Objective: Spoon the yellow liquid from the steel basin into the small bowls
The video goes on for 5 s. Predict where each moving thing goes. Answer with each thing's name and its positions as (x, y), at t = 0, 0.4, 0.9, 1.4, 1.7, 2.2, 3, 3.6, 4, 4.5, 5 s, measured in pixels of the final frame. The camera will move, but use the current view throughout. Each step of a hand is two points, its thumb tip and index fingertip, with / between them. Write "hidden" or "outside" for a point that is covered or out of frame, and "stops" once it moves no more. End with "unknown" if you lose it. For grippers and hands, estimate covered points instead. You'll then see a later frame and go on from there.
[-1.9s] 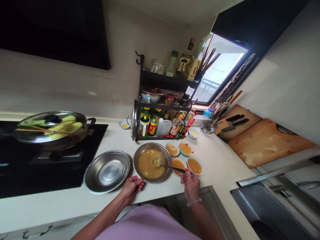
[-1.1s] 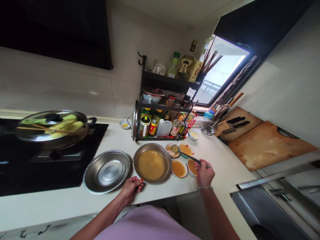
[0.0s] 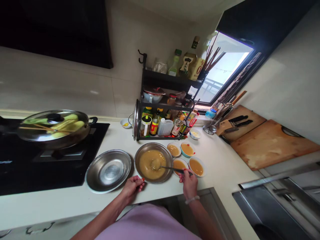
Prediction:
steel ladle with dark handle: (170, 168) (170, 168) (170, 170) (178, 164) (187, 157) (184, 153) (173, 166) (173, 164) (187, 155) (184, 153) (164, 170)
right hand: (184, 168)/(183, 169) (186, 169)/(185, 170) (185, 169)/(184, 171) (192, 166)/(191, 166) (201, 160)/(201, 160) (193, 164)/(190, 160) (186, 167)/(185, 167) (189, 165)/(188, 166) (202, 159)/(200, 160) (193, 165)/(190, 161) (177, 173)/(173, 172)

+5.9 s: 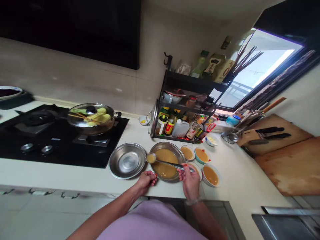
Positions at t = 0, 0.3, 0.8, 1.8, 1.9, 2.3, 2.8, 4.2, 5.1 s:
steel ladle with dark handle: (169, 163) (154, 160) (175, 158) (174, 162) (173, 162) (166, 159) (154, 158) (173, 172) (155, 163)
left hand: (159, 175)/(154, 177) (158, 175)/(154, 177) (151, 174)/(148, 180) (114, 174)/(111, 168) (114, 173)/(112, 167) (115, 170)/(113, 163) (114, 169)/(113, 164) (104, 170)/(105, 170) (111, 172)/(113, 172)
right hand: (184, 164)/(183, 165) (166, 160)/(163, 159) (186, 164)/(181, 161) (187, 164)/(186, 164) (187, 165)/(186, 165) (179, 163)/(179, 163) (164, 168)/(162, 166) (186, 176)/(186, 176) (166, 174)/(161, 170)

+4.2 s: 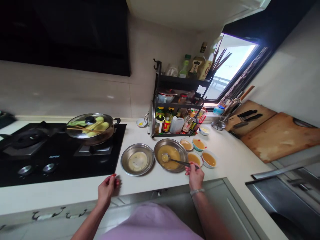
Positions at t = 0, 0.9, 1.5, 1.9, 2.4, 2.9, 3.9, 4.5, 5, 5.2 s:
steel ladle with dark handle: (178, 162) (163, 157) (179, 158) (180, 155) (168, 153) (174, 153) (176, 153) (165, 153) (178, 156) (178, 155)
left hand: (115, 175)/(115, 176) (122, 175)/(123, 176) (123, 174)/(124, 175) stops
right hand: (190, 162)/(190, 163) (174, 163)/(169, 161) (189, 157)/(187, 157) (191, 154)/(190, 155) (179, 151)/(177, 151) (182, 159)/(179, 156) (187, 152)/(186, 152) (176, 160)/(172, 158) (187, 156)/(186, 156) (189, 154)/(188, 155)

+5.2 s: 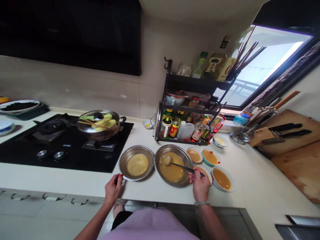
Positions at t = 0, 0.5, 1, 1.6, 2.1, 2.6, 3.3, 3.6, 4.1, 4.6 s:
steel ladle with dark handle: (182, 167) (172, 163) (167, 162) (178, 168) (179, 164) (158, 164) (179, 170) (183, 169) (171, 162) (171, 161)
right hand: (195, 168)/(194, 168) (187, 163)/(185, 163) (177, 174)/(173, 169) (191, 169)/(190, 169) (192, 165)/(192, 166) (169, 170)/(166, 167) (192, 173)/(191, 172) (196, 171)/(195, 170) (186, 164)/(185, 163) (182, 173)/(179, 168)

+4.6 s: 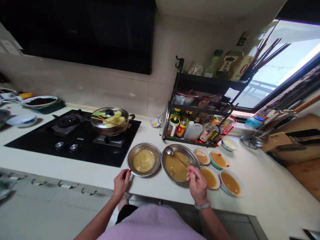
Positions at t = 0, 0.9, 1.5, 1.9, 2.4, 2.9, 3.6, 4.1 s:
steel ladle with dark handle: (179, 161) (187, 165) (174, 160) (185, 168) (187, 167) (170, 161) (184, 168) (187, 168)
right hand: (191, 173)/(187, 168) (201, 168)/(200, 168) (186, 172)/(182, 168) (197, 172)/(195, 171) (200, 170)/(200, 170) (183, 166)/(181, 164) (197, 174)/(195, 172) (201, 171)/(201, 171)

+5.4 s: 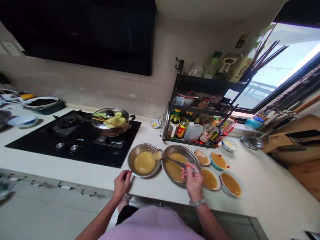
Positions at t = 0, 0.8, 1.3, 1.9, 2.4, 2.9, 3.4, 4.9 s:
steel ladle with dark handle: (174, 161) (184, 171) (187, 169) (173, 161) (184, 163) (186, 168) (182, 164) (188, 168)
right hand: (188, 166)/(186, 164) (198, 174)/(197, 174) (201, 172)/(201, 172) (187, 165)/(184, 164) (193, 171)/(191, 167) (199, 171)/(198, 171) (196, 166)/(195, 166) (202, 171)/(202, 171)

